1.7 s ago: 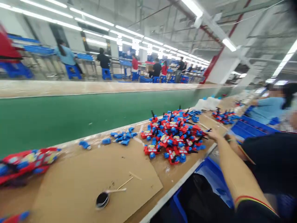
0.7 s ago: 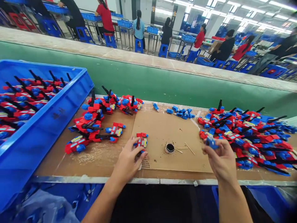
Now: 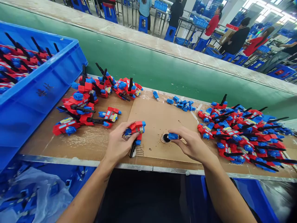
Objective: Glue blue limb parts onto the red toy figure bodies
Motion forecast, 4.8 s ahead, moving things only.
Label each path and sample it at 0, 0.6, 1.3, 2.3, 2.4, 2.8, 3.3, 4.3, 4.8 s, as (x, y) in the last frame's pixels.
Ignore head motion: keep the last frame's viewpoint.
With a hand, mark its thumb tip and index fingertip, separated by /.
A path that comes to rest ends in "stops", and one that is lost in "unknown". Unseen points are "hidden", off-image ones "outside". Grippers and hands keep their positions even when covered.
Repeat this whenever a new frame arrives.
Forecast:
red toy figure body: (135, 131) (133, 133) (133, 135) (151, 153) (150, 152) (159, 139) (215, 152) stops
blue toy limb: (173, 136) (175, 131) (189, 129) (173, 154) (169, 152) (180, 145) (196, 153) (218, 164) (218, 164)
red toy figure body: (110, 116) (110, 116) (110, 116) (110, 116) (110, 116) (110, 116) (110, 116) (113, 117) (137, 133)
blue toy limb: hidden hidden hidden hidden hidden hidden hidden (200, 108) (200, 144)
left hand: (139, 132)/(136, 122) (135, 133)/(128, 123) (137, 135)/(132, 126) (156, 145)/(157, 137) (156, 143)/(155, 136) (166, 139)/(160, 130) unknown
right hand: (173, 139)/(168, 134) (172, 135)/(170, 128) (186, 131)/(186, 123) (164, 158)/(164, 145) (162, 155)/(162, 141) (170, 162)/(164, 155) (209, 153)/(211, 152) (196, 105)/(200, 106) (203, 148)/(200, 137)

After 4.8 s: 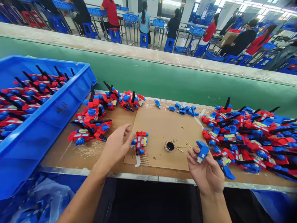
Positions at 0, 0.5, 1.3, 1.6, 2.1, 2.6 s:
red toy figure body: (141, 142) (139, 144) (140, 145) (142, 145) (143, 146) (164, 155)
blue toy limb: (202, 151) (189, 144) (178, 142) (179, 142) (196, 137) (191, 147)
left hand: (135, 135)/(132, 127) (144, 143)/(138, 131) (140, 142)/(138, 134) (142, 142)/(138, 134) (141, 142)/(139, 134) (160, 150)/(159, 139)
right hand: (206, 155)/(202, 143) (183, 149)/(186, 140) (171, 146)/(167, 139) (171, 146)/(167, 138) (181, 142)/(184, 134) (182, 152)/(181, 141)

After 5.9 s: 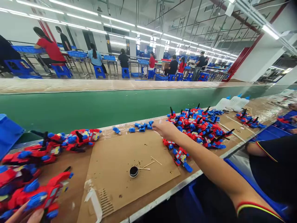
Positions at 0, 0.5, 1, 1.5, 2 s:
blue toy limb: hidden (152, 120) (145, 165) (135, 168) (136, 160)
right hand: (157, 129)/(154, 129) (153, 123)/(152, 120) (139, 172)/(144, 162) (136, 170)/(133, 166) (133, 164)/(136, 155)

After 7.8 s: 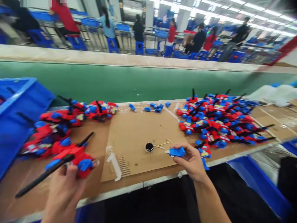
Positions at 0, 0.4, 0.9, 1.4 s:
blue toy limb: (177, 152) (153, 145) (152, 138) (150, 138)
right hand: (172, 156)/(174, 148) (151, 148)/(147, 142) (149, 143)/(149, 134) (147, 143)/(148, 134)

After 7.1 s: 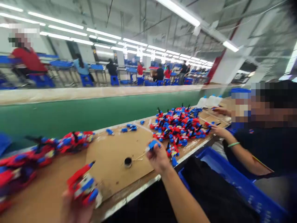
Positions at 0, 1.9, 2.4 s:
red toy figure body: (84, 185) (35, 205) (32, 206)
blue toy limb: (154, 146) (159, 150) (158, 147)
left hand: (75, 180)/(88, 173) (61, 182)/(48, 183) (94, 161)/(88, 160)
right hand: (157, 146)/(152, 143) (156, 149)/(157, 147) (156, 146)/(156, 144)

